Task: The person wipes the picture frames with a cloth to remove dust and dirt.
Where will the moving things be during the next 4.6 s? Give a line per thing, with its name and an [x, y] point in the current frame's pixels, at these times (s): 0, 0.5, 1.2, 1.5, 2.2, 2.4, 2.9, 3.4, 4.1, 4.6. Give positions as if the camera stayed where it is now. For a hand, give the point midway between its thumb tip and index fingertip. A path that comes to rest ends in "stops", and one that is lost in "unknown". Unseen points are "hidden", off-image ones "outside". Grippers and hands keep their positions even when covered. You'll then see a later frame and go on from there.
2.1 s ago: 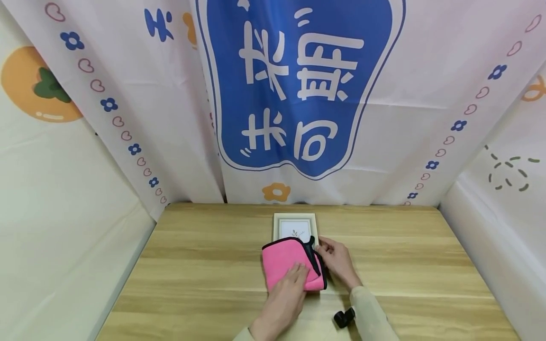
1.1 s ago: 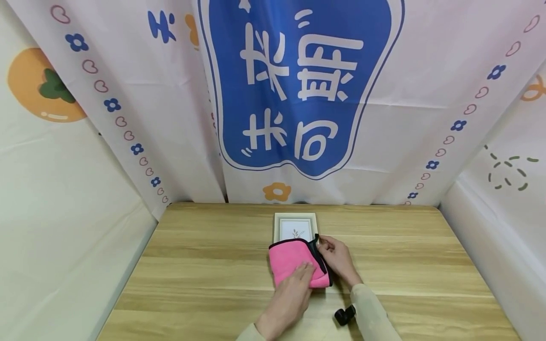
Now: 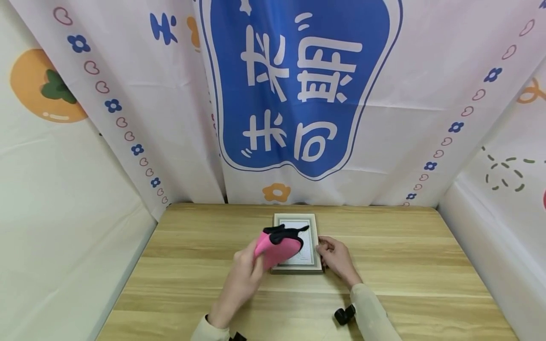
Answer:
pink cloth with black trim: [279, 245] [262, 244] [269, 262] [272, 261] [285, 262] [287, 262] [293, 262] [295, 263] [297, 264] [295, 269]
left hand: [258, 249] [251, 244] [277, 272] [280, 273] [292, 272] [295, 273] [302, 274] [304, 274] [303, 275] [293, 280]

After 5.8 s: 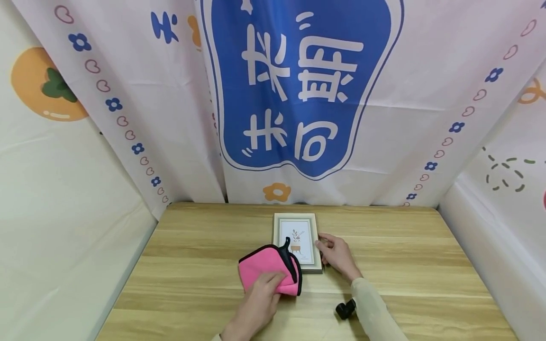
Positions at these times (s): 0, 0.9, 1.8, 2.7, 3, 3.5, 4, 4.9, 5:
pink cloth with black trim: [270, 269] [279, 273] [298, 272] [307, 270] [306, 267] [304, 268] [295, 263] [300, 293] [301, 295]
left hand: [275, 282] [284, 283] [304, 283] [314, 282] [313, 283] [305, 282] [283, 264] [279, 276] [278, 276]

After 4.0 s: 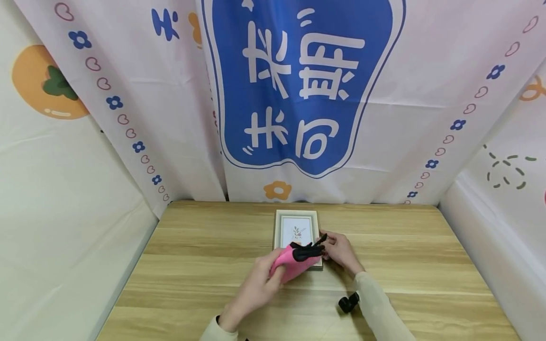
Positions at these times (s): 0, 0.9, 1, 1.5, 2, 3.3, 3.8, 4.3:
pink cloth with black trim: [296, 260] [301, 290] [302, 292] [301, 295] [303, 295] [302, 295] [299, 297] [306, 293]
left hand: [284, 262] [280, 274] [279, 274] [273, 281] [272, 280] [269, 229] stops
right hand: [312, 235] [311, 231] [310, 231] [310, 230] [312, 231] [311, 274] [304, 286] [304, 287]

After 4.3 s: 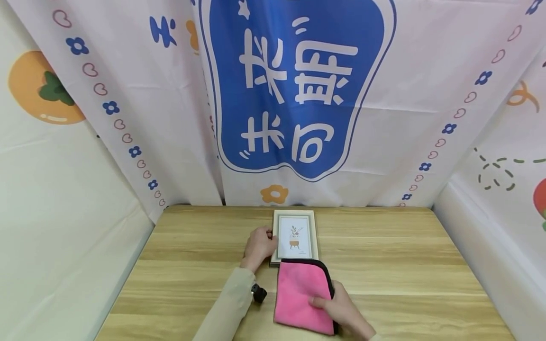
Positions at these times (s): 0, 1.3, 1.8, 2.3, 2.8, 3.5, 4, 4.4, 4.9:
pink cloth with black trim: [304, 296] [338, 211] [321, 209] [319, 207] [317, 210] [316, 219] [316, 225] [317, 233] [319, 244]
right hand: [301, 290] [337, 216] [316, 217] [309, 218] [309, 220] [308, 228] [308, 234] [310, 242] [313, 253]

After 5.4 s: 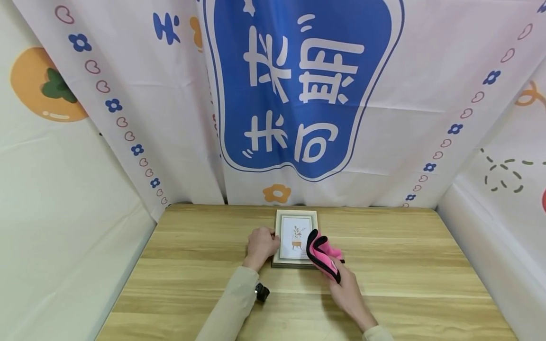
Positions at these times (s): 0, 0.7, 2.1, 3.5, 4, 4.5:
pink cloth with black trim: [323, 254] [343, 253] [313, 218] [321, 226] [322, 233] [323, 241]
right hand: [316, 264] [339, 255] [312, 221] [319, 222] [321, 229] [323, 238]

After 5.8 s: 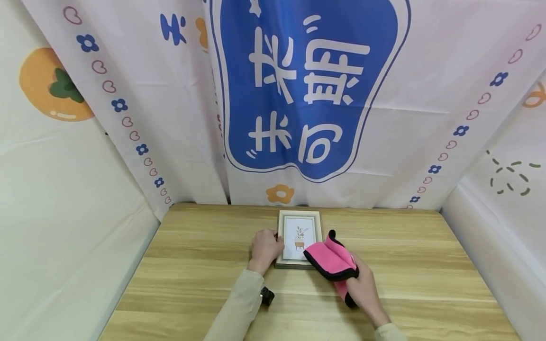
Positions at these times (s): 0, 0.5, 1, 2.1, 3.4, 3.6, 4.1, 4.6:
pink cloth with black trim: [334, 261] [344, 235] [333, 211] [329, 223] [329, 229] [329, 234] [329, 242] [332, 249]
right hand: [334, 259] [345, 235] [330, 218] [316, 228] [316, 235] [317, 239] [319, 248] [320, 257]

